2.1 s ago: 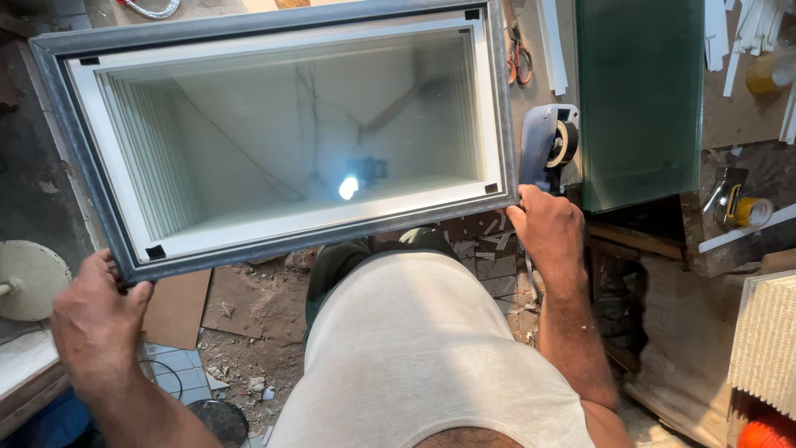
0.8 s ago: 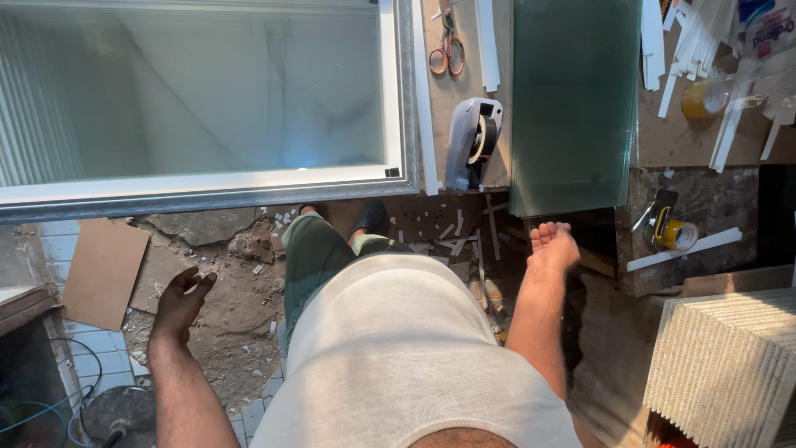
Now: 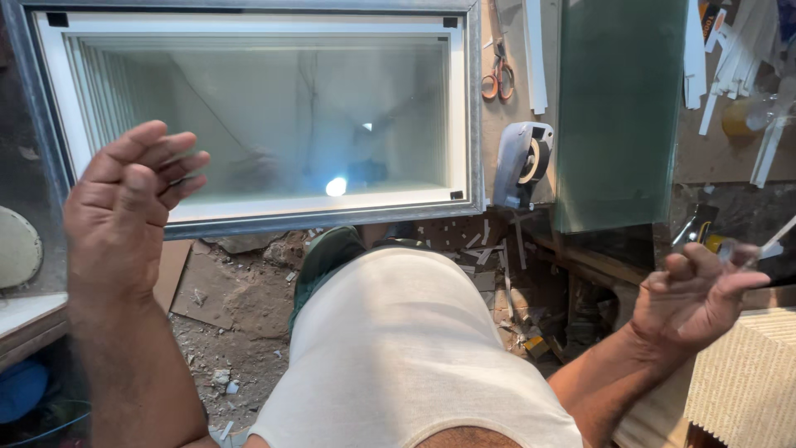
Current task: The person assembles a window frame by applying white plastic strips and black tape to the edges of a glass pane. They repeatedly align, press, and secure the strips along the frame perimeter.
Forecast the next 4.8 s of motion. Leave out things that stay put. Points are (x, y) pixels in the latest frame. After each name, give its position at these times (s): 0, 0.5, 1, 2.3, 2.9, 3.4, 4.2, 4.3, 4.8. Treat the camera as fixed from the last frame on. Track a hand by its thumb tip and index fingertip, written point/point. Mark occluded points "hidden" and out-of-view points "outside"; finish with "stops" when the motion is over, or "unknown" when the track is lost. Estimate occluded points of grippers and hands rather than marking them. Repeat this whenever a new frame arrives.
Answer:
clear glass pane: (435, 199) (274, 136) (263, 117) stops
long white plastic strip: hidden hidden hidden hidden hidden (489, 111) (284, 193) (283, 195) (284, 209)
left hand: (153, 174)/(166, 135) (50, 169)/(19, 131) (81, 170)/(53, 134) (70, 214)/(71, 215) (53, 203)/(36, 189) (82, 170)/(46, 156) (134, 210)/(118, 188) (128, 216)/(113, 195) (98, 225)/(89, 224)
right hand: (758, 281)/(738, 251) (475, 156)/(485, 131) (461, 150)/(469, 125) (552, 193)/(561, 190) (477, 204)/(485, 201) (501, 190)/(508, 193) (452, 176)/(464, 165) (452, 185)/(469, 172) (467, 199)/(489, 174)

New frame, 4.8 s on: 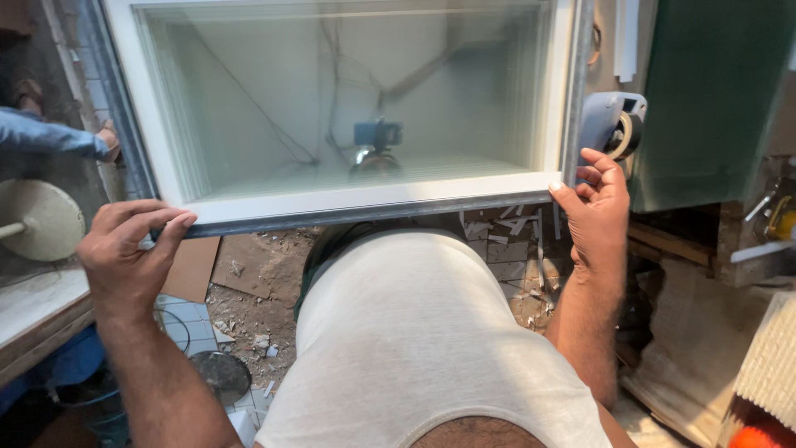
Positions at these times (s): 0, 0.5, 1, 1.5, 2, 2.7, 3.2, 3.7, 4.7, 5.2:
long white plastic strip: hidden hidden (660, 37) (388, 126) outside outside outside stops
short white plastic strip: hidden hidden hidden hidden hidden hidden outside outside (571, 61) (566, 79)
left hand: (184, 219)/(175, 218) (140, 222)/(145, 221) (276, 171)/(256, 157) (262, 153)/(251, 140) outside outside (144, 153)/(131, 151) (151, 248)/(148, 244) (539, 125)/(547, 85) (542, 140)/(552, 94)
right hand: (559, 184)/(584, 156) (556, 184)/(555, 187) (608, 162)/(618, 169) (593, 100)/(599, 106) outside outside (648, 7)/(672, 12) (633, 27)/(655, 27) (564, 126)/(574, 120) (571, 137)/(591, 134)

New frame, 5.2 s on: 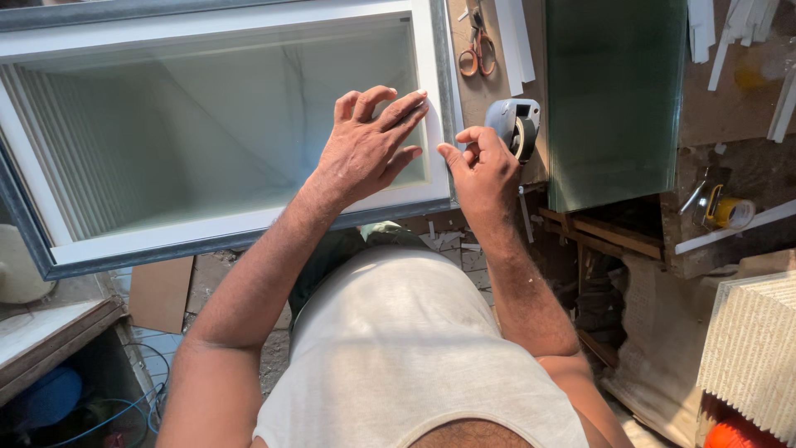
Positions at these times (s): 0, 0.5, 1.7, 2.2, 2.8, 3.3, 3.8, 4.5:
piece of black tape: hidden hidden (493, 207) (436, 196) stops
left hand: (418, 153)/(420, 109) (414, 160)/(422, 111) (408, 197)/(420, 112) (408, 197)/(420, 111) (409, 199)/(419, 111) (408, 198)/(420, 111) (411, 199)/(423, 113) (433, 171)/(428, 106)
right hand: (446, 148)/(465, 144) (515, 182)/(515, 182) (493, 208)/(489, 208) (438, 196)/(457, 178) (432, 195)/(454, 177) (509, 185)/(521, 185) (522, 187)/(513, 193) (503, 219)/(507, 224)

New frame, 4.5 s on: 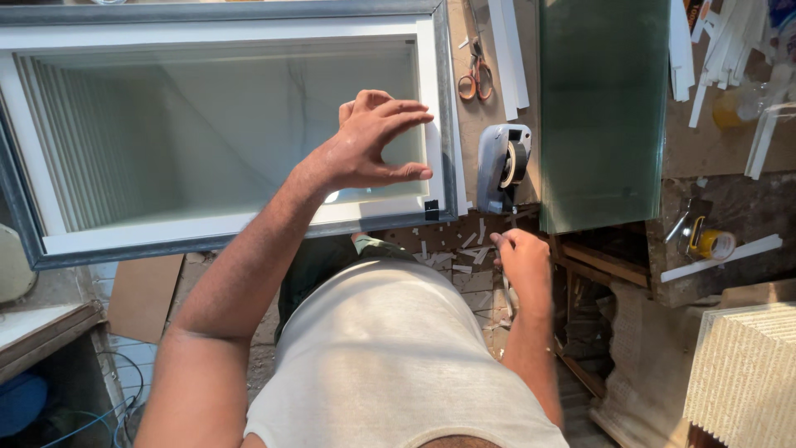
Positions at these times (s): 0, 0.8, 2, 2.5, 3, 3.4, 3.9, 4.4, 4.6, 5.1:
short white plastic strip: hidden hidden hidden hidden hidden hidden hidden (508, 44) (507, 43) (482, 45)
piece of black tape: (502, 238) (435, 81) (416, 6) (415, 18) stops
piece of black tape: hidden hidden hidden hidden hidden hidden (512, 214) (551, 96) (542, 92) (537, 79)
left hand: (429, 182)/(427, 120) (424, 94)/(426, 92) (426, 67)/(396, 23) (423, 66)/(412, 17) (414, 65)/outside (413, 66)/outside (421, 76)/outside (319, 177)/(289, 115) (217, 211)/(177, 176) (224, 196)/(214, 174)
right hand: (495, 235)/(498, 240) (421, 118)/(451, 71) (411, 15)/outside (497, 92)/(534, 65) (500, 197)/(507, 203) (503, 211)/(498, 217) (509, 220)/(513, 221) (513, 105)/(552, 85) (506, 111)/(537, 90) (485, 111)/(520, 93)

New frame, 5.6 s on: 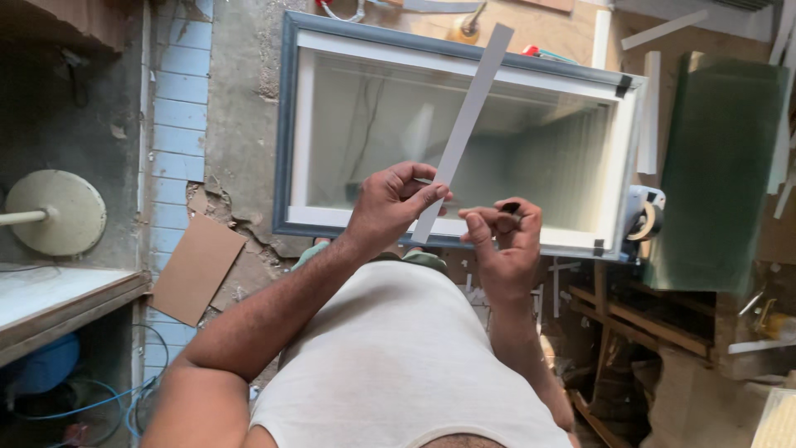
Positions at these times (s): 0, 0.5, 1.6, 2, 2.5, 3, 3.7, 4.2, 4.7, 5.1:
short white plastic strip: (464, 131) (315, 132) (291, 113) (295, 113) (296, 114) (295, 105) (318, 142) stops
piece of black tape: (509, 208) (366, 130) (363, 219) (317, 225) (308, 224) (302, 214) (303, 221) stops
left hand: (441, 188)/(444, 178) (297, 184)/(281, 156) (290, 197)/(295, 158) (294, 204)/(296, 159) (294, 205)/(297, 161) (290, 203)/(294, 161) (228, 204)/(267, 165) (233, 234)/(259, 182) (252, 228)/(279, 179) (229, 230)/(269, 185)
right hand: (473, 217)/(497, 203) (321, 145)/(347, 129) (337, 216)/(339, 214) (302, 219)/(329, 197) (294, 208)/(316, 200) (276, 210)/(307, 212) (615, 253)/(619, 261) (634, 248)/(627, 257) (645, 256)/(636, 260) (625, 257)/(624, 266)

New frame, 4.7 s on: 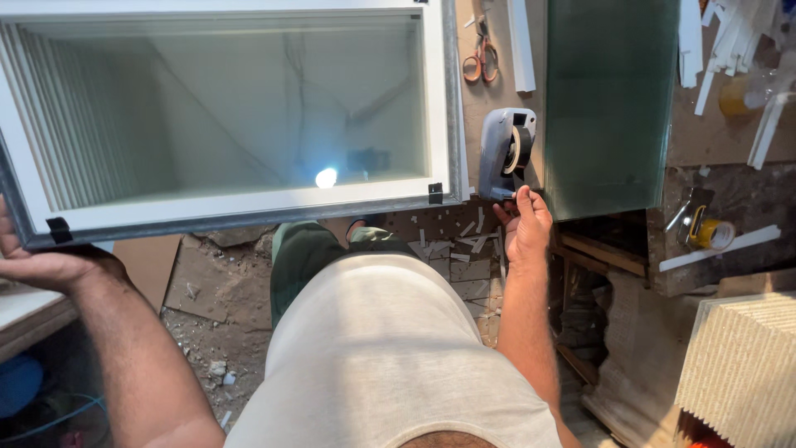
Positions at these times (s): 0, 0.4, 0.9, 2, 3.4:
short white plastic strip: (17, 137) (17, 137) (17, 137) (17, 137) (43, 110)
piece of black tape: hidden (511, 195) (479, 196) outside outside
left hand: outside/(2, 188) outside/(12, 195) outside (7, 64)/outside (44, 64)/outside
right hand: (523, 190)/(516, 195) (505, 195)/(510, 204) (461, 203)/(472, 199) outside outside

